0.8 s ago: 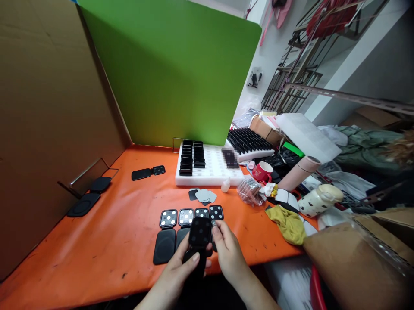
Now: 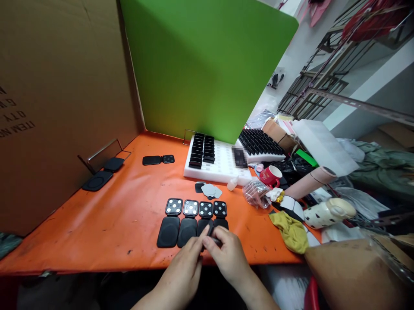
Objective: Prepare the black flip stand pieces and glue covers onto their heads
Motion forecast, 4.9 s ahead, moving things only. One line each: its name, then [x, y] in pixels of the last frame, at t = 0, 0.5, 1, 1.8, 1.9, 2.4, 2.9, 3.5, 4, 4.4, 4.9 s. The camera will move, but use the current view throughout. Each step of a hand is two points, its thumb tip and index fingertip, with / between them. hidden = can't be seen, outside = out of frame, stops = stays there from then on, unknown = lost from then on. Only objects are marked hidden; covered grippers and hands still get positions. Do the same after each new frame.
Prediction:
black flip stand piece: [203, 245] [203, 238] [206, 247] [205, 244] [204, 242] [218, 256] [208, 239] [222, 255] [240, 231] [239, 226] [241, 225]
silver rod of stacked magnets: hidden hidden [213, 235] [215, 241] [217, 238] [221, 249] [226, 260] [242, 247] [252, 239] [247, 224] [259, 222]
left hand: [203, 254]/[209, 229] [199, 255]/[205, 224] [205, 271]/[207, 229] [207, 252]/[210, 234] [204, 250]/[211, 233] [202, 266]/[223, 245] [211, 233]/[212, 239] [217, 268]/[234, 254] [227, 236]/[227, 220] [230, 263]/[238, 240] unknown
right hand: [205, 240]/[210, 249] [208, 242]/[207, 250] [214, 231]/[211, 244] [220, 235]/[213, 249] [221, 234]/[214, 247] [224, 239]/[223, 254] [226, 241]/[217, 250] [229, 245]/[230, 260] [242, 235]/[243, 246] [240, 221]/[246, 230] [258, 221]/[254, 220]

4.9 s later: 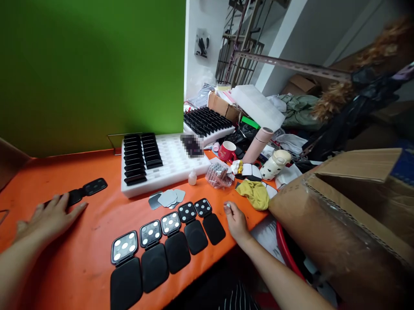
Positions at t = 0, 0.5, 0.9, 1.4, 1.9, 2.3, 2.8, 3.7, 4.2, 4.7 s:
black flip stand piece: [68, 214] [67, 231] [170, 266] [184, 268] [181, 271] [182, 274] [190, 276] [191, 305] [191, 291] [186, 307]
silver rod of stacked magnets: [228, 207] [229, 205] [196, 238] [189, 258] [183, 270] [186, 276] [193, 261] [204, 297] [207, 288] outside
right hand: [226, 207]/[223, 206] [230, 206]/[227, 202] [203, 239]/[197, 237] [184, 270]/[190, 268] [178, 274]/[184, 280] [177, 280]/[187, 288] [192, 264]/[201, 278] [197, 273]/[196, 295] [203, 264]/[202, 291] [195, 299]/[192, 308]

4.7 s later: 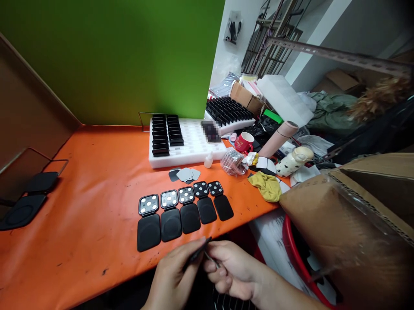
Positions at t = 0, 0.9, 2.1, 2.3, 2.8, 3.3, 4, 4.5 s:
black flip stand piece: [197, 253] [112, 240] [122, 235] stops
black flip stand piece: [30, 201] [30, 201] [76, 210] [148, 231] [184, 225] [186, 228] [185, 227] [187, 230]
silver rod of stacked magnets: [211, 260] [209, 228] [245, 191] [214, 200] [190, 219] [189, 220] [191, 225] [194, 217]
left hand: [199, 256]/[206, 242] [113, 213]/[105, 200] [86, 203]/[91, 198] [151, 225]/[155, 213] [186, 242]/[184, 218] [187, 242]/[182, 218] [191, 239]/[184, 215] [194, 242]/[187, 219]
right hand: [206, 250]/[203, 255] [208, 215]/[206, 228] [244, 193]/[241, 191] [216, 203]/[212, 200] [189, 225]/[190, 231] [193, 221]/[193, 229] [187, 227]/[190, 233] [195, 219]/[197, 228]

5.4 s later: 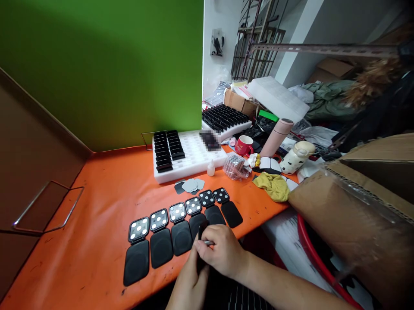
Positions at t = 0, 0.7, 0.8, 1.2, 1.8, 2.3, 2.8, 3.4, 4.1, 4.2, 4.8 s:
black flip stand piece: [201, 241] [201, 242] [201, 242] [201, 251] [204, 243] [200, 243] [200, 245] [200, 247] [193, 251] [192, 250] [199, 254]
silver rod of stacked magnets: [208, 243] [204, 246] [205, 248] [204, 246] [204, 244] [204, 242] [197, 233] [203, 238] [197, 243] [196, 244] [203, 246]
left hand: [206, 258]/[202, 234] [206, 260]/[204, 236] [207, 262]/[205, 238] [207, 257]/[204, 237] [203, 267]/[202, 236] [202, 258]/[199, 232] unknown
right hand: [197, 240]/[205, 249] [196, 250]/[204, 253] [196, 250]/[206, 255] [200, 241]/[206, 254] [209, 236]/[208, 247] [196, 254]/[204, 252] [200, 232]/[195, 239] [202, 243]/[202, 247] [198, 241]/[195, 253] [198, 240]/[194, 251] [201, 249]/[205, 256]

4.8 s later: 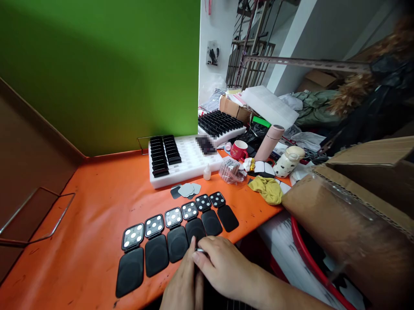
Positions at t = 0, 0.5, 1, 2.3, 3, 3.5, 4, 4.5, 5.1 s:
black flip stand piece: [196, 259] [191, 258] [195, 269] [184, 263] [196, 269] [204, 267] [209, 258] [230, 238] [234, 205]
silver rod of stacked magnets: [201, 251] hidden hidden [209, 263] hidden hidden hidden hidden [250, 241]
left hand: [195, 269]/[197, 240] [196, 257]/[194, 238] [193, 280]/[201, 254] [188, 262]/[189, 250] [195, 287]/[207, 269] [204, 282]/[213, 266] [208, 247]/[206, 240] [227, 223]/[227, 218] [241, 241]/[244, 217]
right hand: [198, 254]/[202, 261] [199, 244]/[199, 260] [202, 247]/[206, 265] [208, 239]/[202, 266] [206, 249]/[206, 268] [215, 245]/[218, 263] [248, 234]/[248, 242] [246, 239]/[240, 232] [240, 200]/[236, 197]

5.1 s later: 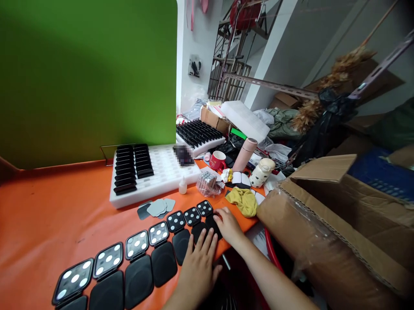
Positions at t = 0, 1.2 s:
right hand: [216, 216]/[213, 212] [215, 180]/[212, 176]

